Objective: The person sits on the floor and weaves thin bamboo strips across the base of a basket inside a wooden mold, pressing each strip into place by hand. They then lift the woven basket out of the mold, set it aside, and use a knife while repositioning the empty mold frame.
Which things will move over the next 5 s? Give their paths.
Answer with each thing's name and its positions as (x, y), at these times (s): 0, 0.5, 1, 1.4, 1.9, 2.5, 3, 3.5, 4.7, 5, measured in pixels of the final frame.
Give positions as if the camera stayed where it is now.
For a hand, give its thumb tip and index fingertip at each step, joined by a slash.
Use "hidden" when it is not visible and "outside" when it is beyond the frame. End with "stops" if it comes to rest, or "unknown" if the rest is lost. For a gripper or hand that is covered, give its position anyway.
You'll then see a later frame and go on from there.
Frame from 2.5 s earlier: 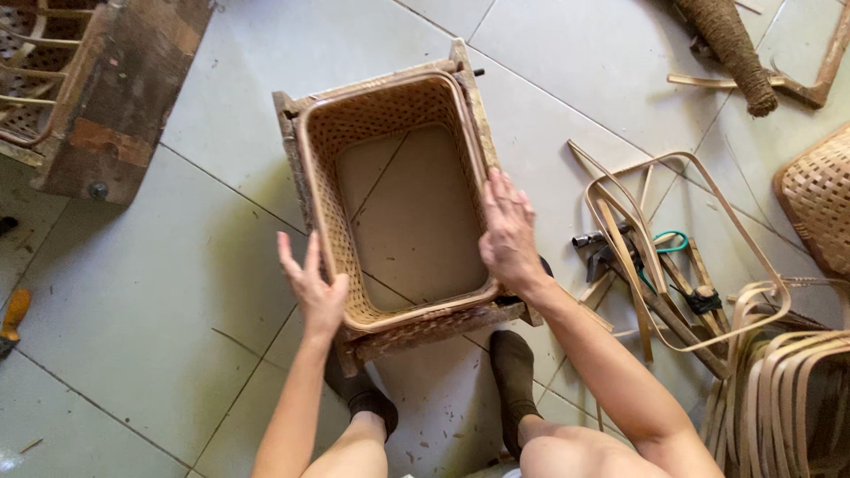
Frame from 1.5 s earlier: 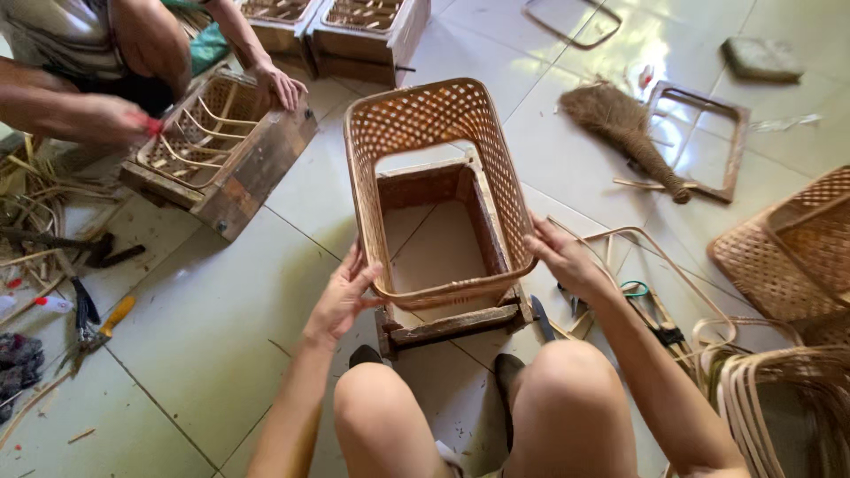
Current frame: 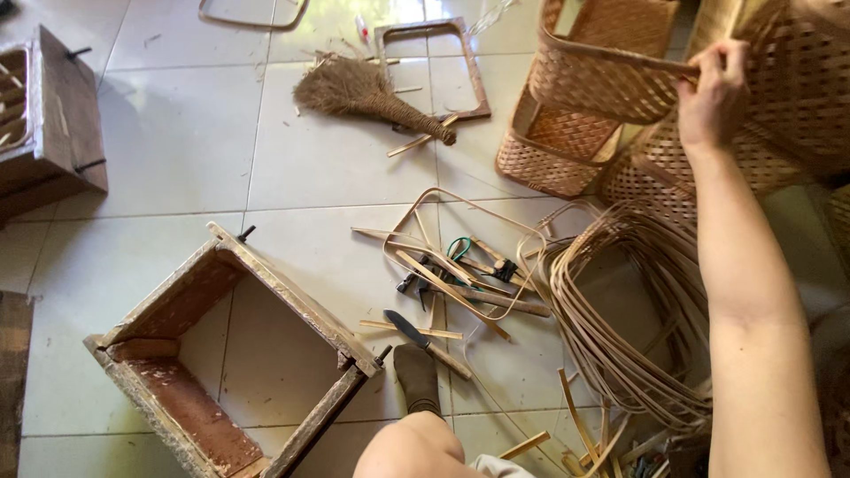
woven bamboo basket: (622, 56) (603, 80) (598, 89) (507, 137) hidden hidden hidden hidden hidden hidden
wooden mold frame with bolts: (236, 356) (236, 356) (236, 356) (236, 356) (234, 326) (230, 338) (261, 373) (266, 375) (281, 381) (278, 382)
right hand: (685, 62)/(690, 64) (638, 122)/(654, 110) (641, 122)/(658, 101) (414, 291)/(397, 275) (338, 386)/(314, 385) (365, 367)/(352, 310) (423, 387)/(402, 352) (281, 297)/(262, 280) (304, 286)/(288, 244) (301, 291)/(279, 248)

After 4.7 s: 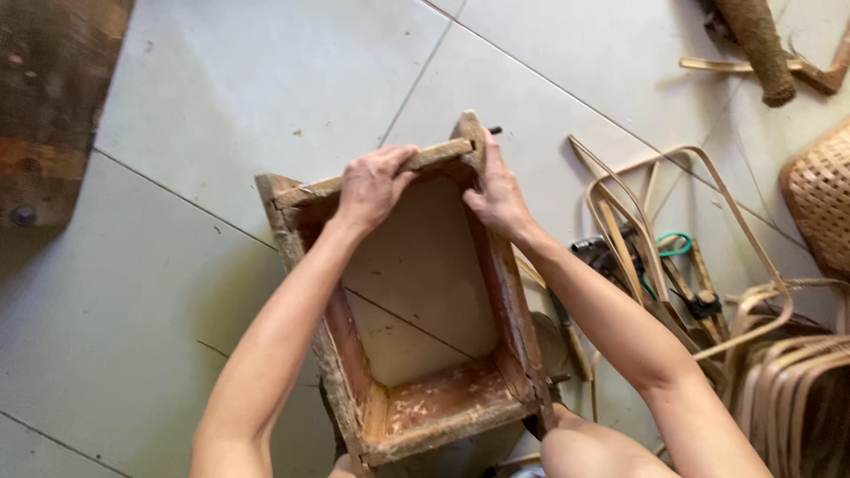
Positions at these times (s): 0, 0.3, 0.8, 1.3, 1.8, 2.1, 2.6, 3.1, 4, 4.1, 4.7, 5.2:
wooden mold frame with bolts: (409, 295) (407, 295) (405, 299) (404, 301) (405, 294) (413, 297) (394, 303) (381, 307) stops
left hand: (417, 174)/(417, 149) (407, 176)/(408, 150) (484, 173)/(435, 143) (469, 163)/(432, 143) (219, 184)/(272, 187) (275, 177)/(272, 179) (259, 194)/(272, 201) (249, 196)/(264, 200) stops
right hand: (474, 190)/(488, 124) (467, 192)/(478, 124) (460, 219)/(468, 172) (461, 221)/(472, 167) (483, 149)/(452, 138) (497, 148)/(470, 139) (499, 138)/(475, 132) (492, 144)/(469, 134) (502, 151)/(466, 141) (505, 150)/(470, 140) (493, 147)/(473, 137) (493, 145)/(465, 140)

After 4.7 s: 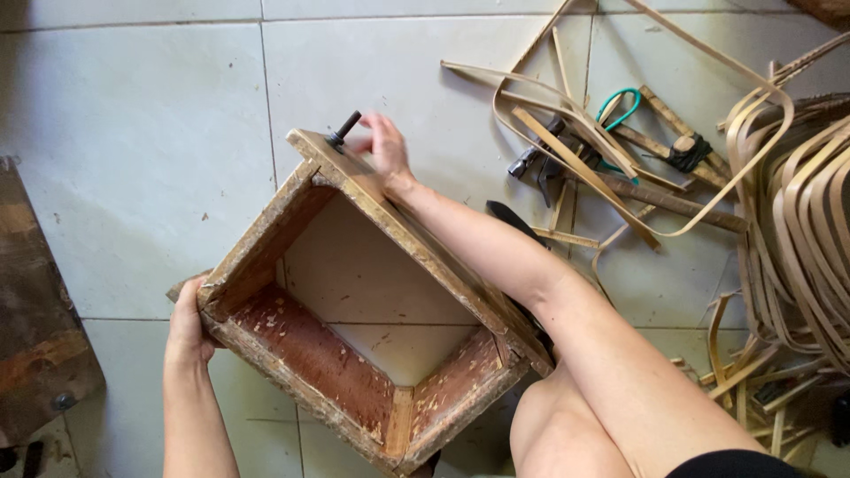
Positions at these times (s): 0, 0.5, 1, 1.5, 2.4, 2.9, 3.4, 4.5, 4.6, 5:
wooden mold frame with bolts: (359, 308) (359, 307) (359, 306) (359, 307) (361, 303) (375, 281) (369, 277) (303, 222) (300, 219) (291, 228)
left hand: (201, 280)/(221, 276) (201, 278)/(218, 274) (204, 276)/(221, 272) (199, 276)/(217, 272) (202, 278)/(220, 270) (213, 262)/(230, 259) (221, 273)/(235, 271) (350, 372)/(350, 356) (345, 369)/(344, 353) (337, 368)/(335, 353)
right hand: (365, 98)/(349, 99) (364, 97)/(343, 107) (368, 99)/(340, 108) (360, 101)/(341, 114) (334, 126)/(329, 115) unknown

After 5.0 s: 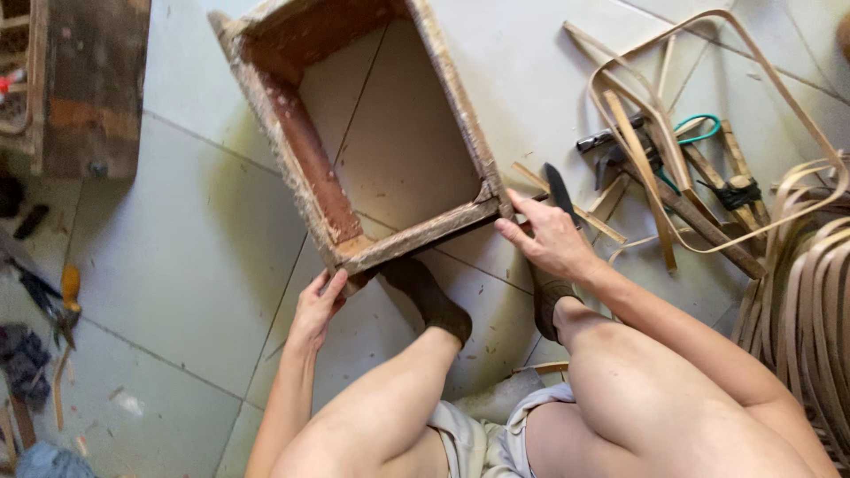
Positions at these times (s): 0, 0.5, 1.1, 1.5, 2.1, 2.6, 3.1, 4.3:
wooden mold frame with bolts: (365, 130) (352, 123) (343, 127) stops
left hand: (341, 276)/(340, 267) (350, 289)/(342, 282) (340, 292)/(331, 287) stops
right hand: (500, 227)/(509, 192) (549, 215)/(523, 218) (538, 221)/(524, 214) (535, 223)/(520, 217) (535, 220)/(524, 210) (536, 220)/(522, 211) (537, 218)/(523, 212) (531, 224)/(517, 218)

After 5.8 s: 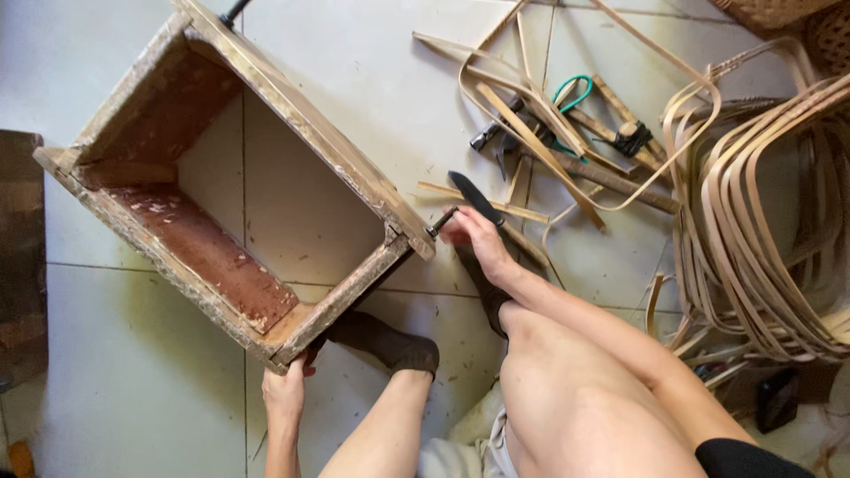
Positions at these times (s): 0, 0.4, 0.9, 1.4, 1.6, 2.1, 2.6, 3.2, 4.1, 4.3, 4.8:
wooden mold frame with bolts: (239, 189) (241, 189) (243, 193) (249, 193) (249, 194) (241, 194) (237, 194) (238, 192) (254, 179) (265, 178) (283, 150)
metal socket wrench: (486, 135) (486, 135) (486, 135) (486, 135) (486, 135) (486, 135) (494, 124) (468, 203) (460, 191) (458, 179) (463, 170)
left hand: (300, 351)/(294, 345) (301, 353)/(297, 348) (301, 367)/(305, 366) (319, 356)/(320, 352) (320, 357)/(318, 353) (320, 361)/(316, 354) (312, 360)/(310, 353) (307, 359)/(308, 345) (319, 345)/(313, 347) (327, 336)/(324, 337) (337, 317)/(341, 308)
right hand: (462, 217)/(449, 217) (459, 217)/(447, 217) (450, 226)/(446, 221) (431, 216)/(434, 212) (431, 215)/(436, 213) (431, 216)/(436, 212) (480, 136)/(470, 131) (468, 210)/(456, 201) (437, 203)/(424, 193) (461, 213)/(456, 203) (445, 206)/(434, 198)

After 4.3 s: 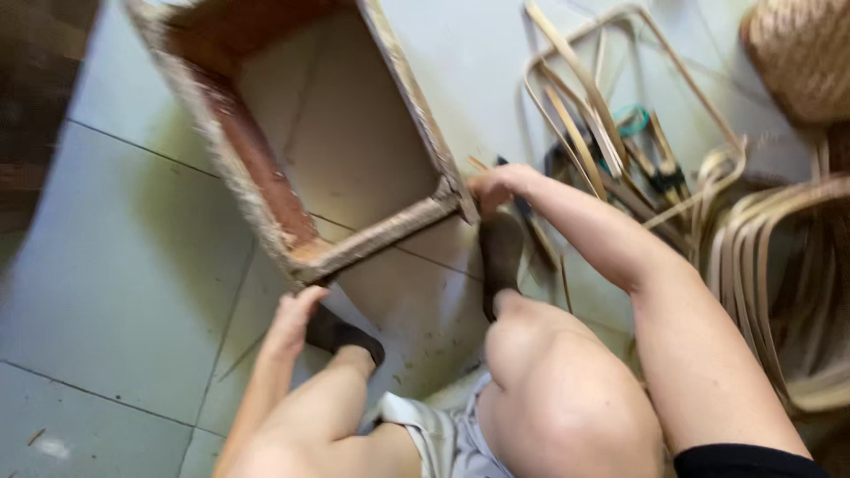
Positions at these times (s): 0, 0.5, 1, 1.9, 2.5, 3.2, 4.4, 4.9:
wooden mold frame with bolts: (312, 122) (346, 101) (350, 97) (342, 111) (342, 150) (352, 175) (364, 165) (357, 201)
metal socket wrench: (498, 179) (507, 172) (510, 171) (509, 180) (509, 190) (525, 240) (526, 245) (524, 127)
left hand: (324, 290)/(318, 291) (343, 274)/(346, 268) (348, 269)/(352, 265) (343, 281)/(346, 275) (336, 302)/(338, 293) (341, 336)/(343, 326) (365, 342)/(363, 333) (204, 153)/(196, 147)
right hand: (484, 214)/(482, 203) (475, 201)/(465, 192) (464, 197)/(452, 183) (492, 184)/(486, 180) (491, 211)/(495, 206) (508, 261)/(517, 255) (509, 265)/(511, 261) (516, 147)/(515, 138)

